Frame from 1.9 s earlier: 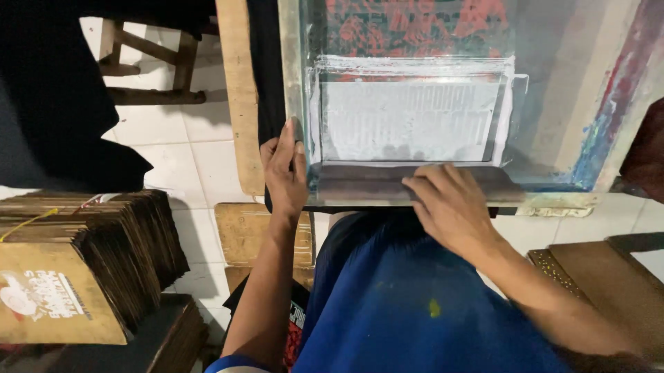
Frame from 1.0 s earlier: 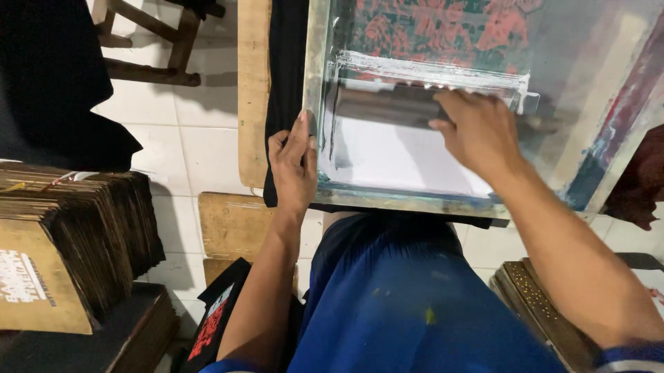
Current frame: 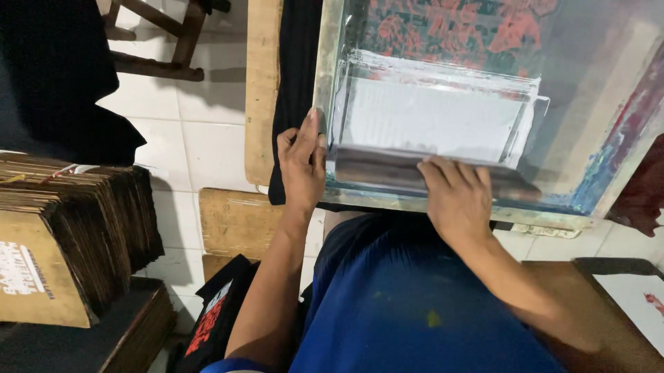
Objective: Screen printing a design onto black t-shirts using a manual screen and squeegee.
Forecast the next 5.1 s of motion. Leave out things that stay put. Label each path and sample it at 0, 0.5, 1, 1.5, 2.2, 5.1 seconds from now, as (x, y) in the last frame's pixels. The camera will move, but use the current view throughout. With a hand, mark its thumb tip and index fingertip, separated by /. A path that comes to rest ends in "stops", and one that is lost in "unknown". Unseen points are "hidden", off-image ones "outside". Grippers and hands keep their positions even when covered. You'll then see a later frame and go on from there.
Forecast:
screen printing frame with mesh: (482, 106) (478, 109) (483, 103) (485, 118) (493, 116) (498, 122)
wooden-handled squeegee: (436, 174) (446, 126) (463, 90) (440, 166) (429, 210) (429, 210)
left hand: (323, 137)/(313, 109) (320, 136)/(314, 108) (321, 136)/(313, 107) (318, 136)/(312, 109) (320, 140)/(302, 113) (315, 152)/(302, 126)
right hand: (429, 177)/(421, 167) (439, 131)/(432, 119) (456, 100)/(450, 83) (434, 166)/(426, 160) (617, 158)/(620, 175) (630, 171)/(623, 177)

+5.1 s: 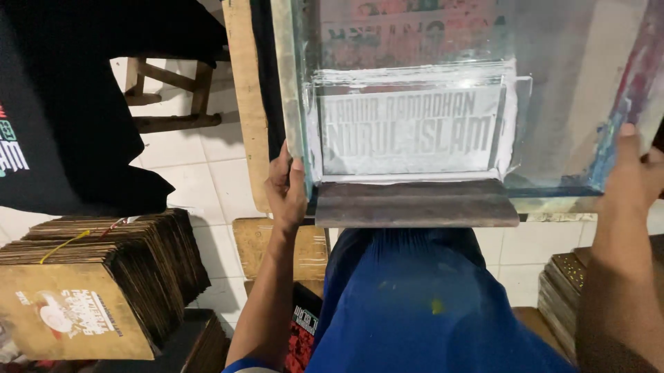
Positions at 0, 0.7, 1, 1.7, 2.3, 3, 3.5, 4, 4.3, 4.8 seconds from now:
screen printing frame with mesh: (467, 104) (456, 105) (455, 107) (452, 107) (456, 108) (457, 112) (456, 110) (454, 108) (458, 106) (456, 100)
right hand: (629, 126)/(626, 134) (609, 131)/(604, 148) (609, 134)/(603, 152) (618, 130)/(616, 150) (578, 185)/(547, 180) (567, 190)/(545, 209) (567, 189)/(539, 209) (563, 189)/(555, 212) (566, 188)/(555, 195) (565, 186)/(538, 181)

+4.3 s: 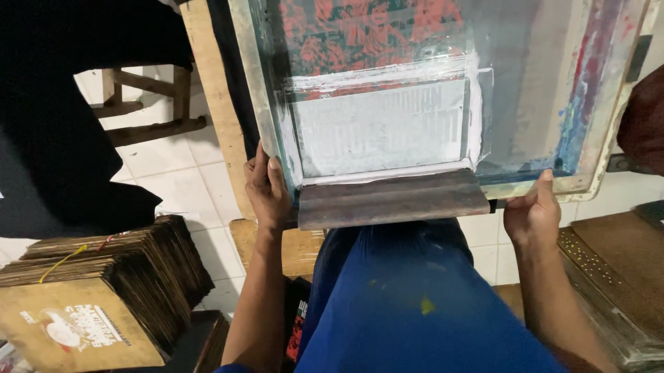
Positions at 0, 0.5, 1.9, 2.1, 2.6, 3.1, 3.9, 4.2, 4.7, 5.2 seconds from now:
screen printing frame with mesh: (431, 100) (428, 95) (426, 102) (422, 107) (416, 106) (416, 100) (416, 97) (414, 99) (406, 108) (412, 98)
wooden-handled squeegee: (391, 200) (391, 200) (389, 200) (393, 161) (403, 170) (395, 143) (392, 90) (391, 178) (391, 123) (395, 78)
right hand: (547, 174)/(538, 181) (545, 173)/(519, 169) (384, 222)/(376, 204) (385, 177)/(378, 157) (393, 181)/(389, 164) (383, 153)/(380, 138) (390, 105)/(374, 89) (385, 186)/(373, 174) (388, 135)/(373, 123) (387, 91)/(376, 76)

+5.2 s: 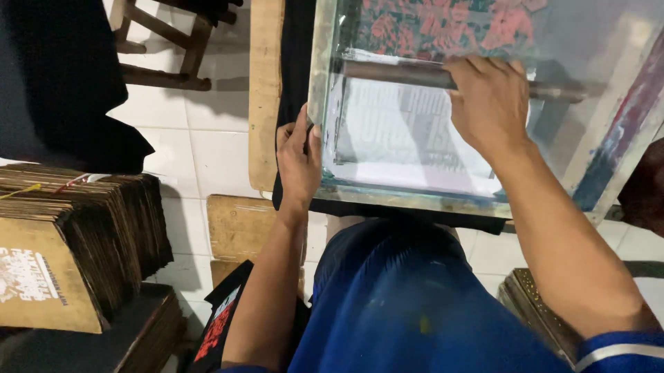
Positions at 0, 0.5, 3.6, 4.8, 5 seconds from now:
screen printing frame with mesh: (479, 104) (474, 118) (525, 133) (479, 106) (477, 107)
wooden-handled squeegee: (463, 81) (429, 164) (422, 200) stops
left hand: (315, 131)/(303, 106) (311, 131)/(303, 105) (349, 151)/(345, 124) (316, 136)/(306, 113) (314, 137)/(307, 113)
right hand: (452, 91)/(447, 73) (427, 166)/(422, 159) (651, 242)/(638, 233) (614, 159)/(604, 186) (614, 160)/(603, 183)

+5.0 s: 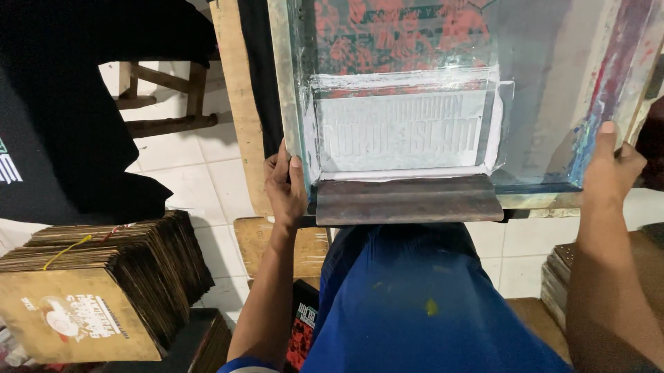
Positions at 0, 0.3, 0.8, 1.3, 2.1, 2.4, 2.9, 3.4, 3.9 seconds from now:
right hand: (611, 125)/(605, 151) (608, 125)/(602, 156) (611, 126)/(605, 157) (610, 127)/(617, 168) (609, 124)/(611, 161) (609, 125)/(611, 162) (612, 124)/(601, 144) (612, 126)/(605, 147) (609, 127)/(604, 156)

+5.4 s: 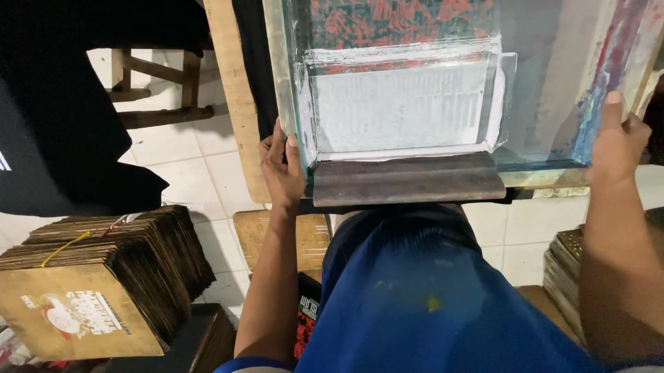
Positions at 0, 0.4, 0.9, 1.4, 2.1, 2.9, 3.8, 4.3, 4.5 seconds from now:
screen printing frame with mesh: (451, 91) (451, 89) (447, 98) (447, 104) (452, 94) (452, 94) (457, 89) stops
right hand: (615, 94)/(606, 117) (614, 92)/(620, 133) (418, 234)/(410, 225) (406, 223)/(395, 198) (595, 157)/(594, 163) (599, 152)/(593, 155) (566, 160)/(559, 174) (564, 157)/(550, 156) (564, 158)/(553, 161)

